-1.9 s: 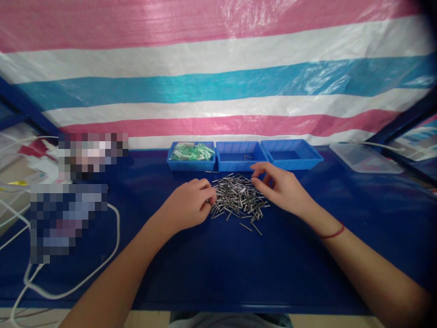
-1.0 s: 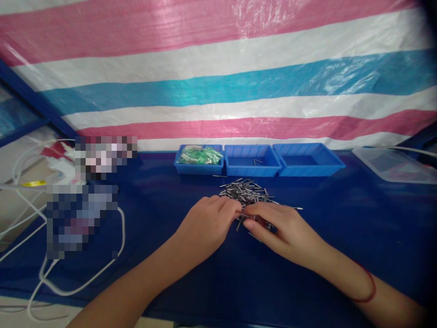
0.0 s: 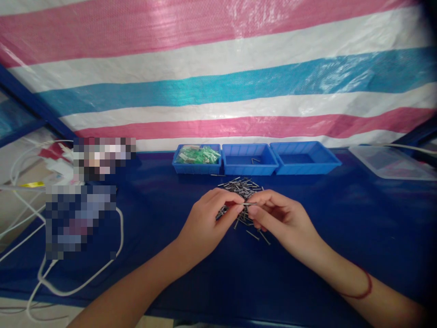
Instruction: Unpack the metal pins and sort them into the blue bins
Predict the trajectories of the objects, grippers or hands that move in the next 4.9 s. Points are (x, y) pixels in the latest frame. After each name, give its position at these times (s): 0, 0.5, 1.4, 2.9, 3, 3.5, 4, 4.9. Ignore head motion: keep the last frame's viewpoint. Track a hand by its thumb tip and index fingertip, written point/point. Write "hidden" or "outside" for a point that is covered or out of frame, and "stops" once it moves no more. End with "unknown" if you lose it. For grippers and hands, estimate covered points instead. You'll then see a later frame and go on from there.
left hand: (241, 207)/(244, 206) (248, 216)/(251, 221) (237, 229)/(234, 228) (240, 207)/(242, 206) (239, 206)/(242, 203) (239, 207)/(244, 211) (230, 202)/(235, 196) (261, 242)/(259, 243)
right hand: (249, 209)/(248, 209) (251, 215)/(254, 216) (258, 179)/(257, 173) (240, 204)/(237, 211) (241, 204)/(239, 209) (243, 212)/(244, 211) (258, 161)/(258, 152) (255, 187)/(252, 180)

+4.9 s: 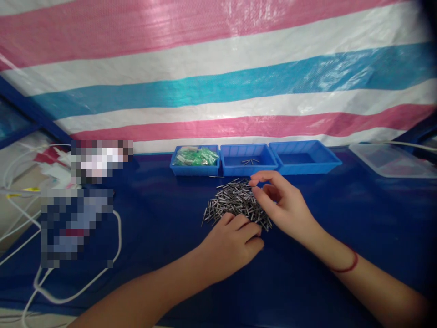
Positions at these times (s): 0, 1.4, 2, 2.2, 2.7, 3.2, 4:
metal pin: hidden (241, 204) (242, 206) (254, 180) hidden hidden hidden
left hand: (262, 246)/(260, 247) (237, 208)/(238, 205) (240, 210)/(243, 216) (235, 206)/(236, 196) (233, 227)/(223, 229) (227, 219)/(225, 222) (246, 214)/(243, 222)
right hand: (254, 189)/(251, 182) (243, 206)/(244, 208) (244, 208)/(254, 215) (256, 180)/(259, 180) (265, 169)/(268, 153) (257, 187)/(255, 184) (241, 211)/(241, 213)

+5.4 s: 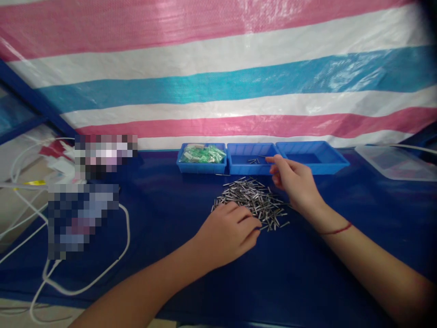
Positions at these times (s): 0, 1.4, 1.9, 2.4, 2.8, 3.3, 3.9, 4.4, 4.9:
metal pin: hidden (198, 218) (198, 218) (198, 218) (198, 218) (200, 217) (217, 218) stops
left hand: (261, 233)/(261, 229) (273, 238)/(268, 240) (271, 236)/(269, 234) (253, 237)/(250, 235) (249, 232)/(248, 233) (198, 218)/(196, 210) (218, 220)/(216, 218) (224, 224)/(220, 218) (224, 222)/(217, 219)
right hand: (273, 155)/(268, 168) (267, 176)/(262, 178) (264, 179)/(260, 180) (264, 180)/(261, 182) (262, 183)/(257, 185) (263, 185)/(256, 187) (257, 226)/(262, 231) stops

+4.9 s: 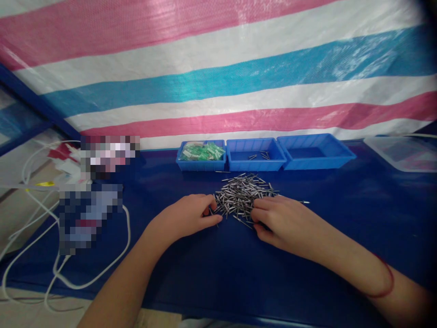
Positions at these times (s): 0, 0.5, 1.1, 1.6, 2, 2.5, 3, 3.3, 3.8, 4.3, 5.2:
metal pin: (215, 215) (243, 213) (249, 205) (249, 205) (268, 156) hidden hidden hidden hidden hidden hidden
metal pin: hidden hidden hidden hidden hidden hidden hidden (231, 193) (246, 198) (241, 205) (246, 200)
left hand: (222, 218)/(216, 216) (255, 220)/(250, 212) (249, 211)/(246, 210) (245, 206)/(247, 212) (239, 201)/(242, 193) (231, 212)/(230, 214) (229, 206)/(227, 209) (229, 194)/(228, 196) (248, 202)/(247, 202) (256, 213)/(254, 215) (243, 200)/(238, 205)
right hand: (257, 223)/(260, 228) (252, 216)/(252, 222) (244, 208)/(246, 218) (251, 210)/(255, 212) (272, 156)/(271, 160) (269, 162)/(273, 154) (262, 178)/(261, 171) (249, 201)/(243, 197) (248, 203)/(247, 202) (250, 209)/(242, 209) (249, 206)/(250, 216)

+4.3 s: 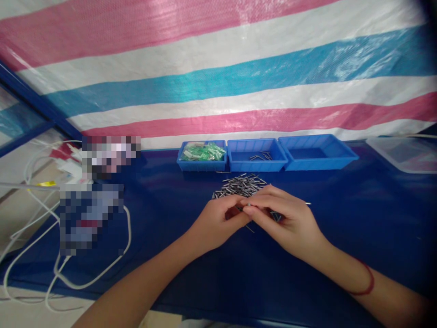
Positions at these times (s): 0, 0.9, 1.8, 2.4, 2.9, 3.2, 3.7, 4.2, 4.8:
left hand: (257, 214)/(255, 216) (244, 201)/(240, 207) (226, 210)/(222, 211) (225, 210)/(223, 214) (226, 209)/(222, 212) (229, 211)/(225, 211) (229, 211)/(227, 212) (226, 210)/(224, 210) (235, 206)/(244, 202)
right hand: (251, 210)/(243, 211) (250, 207)/(251, 218) (262, 177)/(259, 181) (256, 188)/(254, 189) (255, 190)/(252, 192) (255, 191)/(251, 194) (254, 192)/(250, 194) (254, 193)/(249, 194) (245, 214)/(235, 211)

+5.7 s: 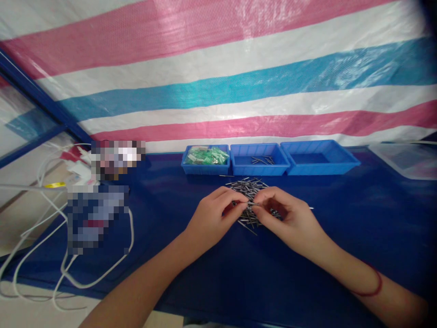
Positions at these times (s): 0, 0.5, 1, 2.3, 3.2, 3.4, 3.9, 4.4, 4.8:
metal pin: (251, 204) (253, 170) hidden hidden hidden hidden hidden hidden hidden
metal pin: hidden hidden hidden (253, 205) (252, 211) (252, 212) (253, 207) (261, 155) hidden
left hand: (245, 206)/(248, 205) (237, 198)/(238, 186) (252, 225)/(252, 225) (252, 208)/(253, 211) (262, 217)/(256, 223) (261, 218)/(257, 224) (258, 212)/(255, 212) (240, 205)/(243, 200) (251, 226)/(250, 224)
right hand: (255, 207)/(255, 208) (258, 173)/(257, 172) (269, 178)/(265, 173) (255, 208)/(254, 207) (258, 215)/(246, 211) (258, 215)/(248, 213) (261, 211)/(253, 206) (267, 154)/(266, 161) (269, 182)/(265, 183)

